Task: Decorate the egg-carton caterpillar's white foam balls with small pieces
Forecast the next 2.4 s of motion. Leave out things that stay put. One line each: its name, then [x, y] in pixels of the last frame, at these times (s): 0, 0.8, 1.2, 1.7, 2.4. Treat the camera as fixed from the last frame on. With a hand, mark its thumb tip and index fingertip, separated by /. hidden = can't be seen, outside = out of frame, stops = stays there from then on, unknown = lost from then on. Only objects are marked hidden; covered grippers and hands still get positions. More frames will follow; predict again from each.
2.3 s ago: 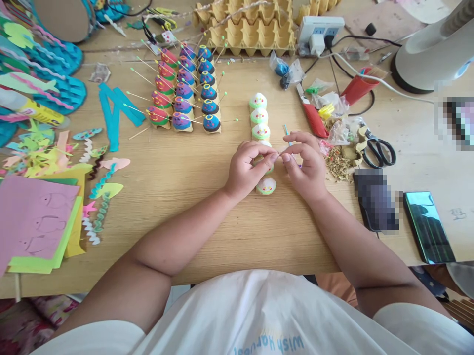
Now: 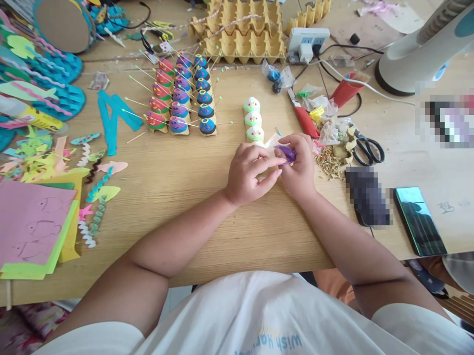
left hand: [280, 170]/[284, 161] [280, 166]/[280, 162] [279, 166]/[280, 160] [278, 165]/[276, 162] [259, 148]/[257, 143]

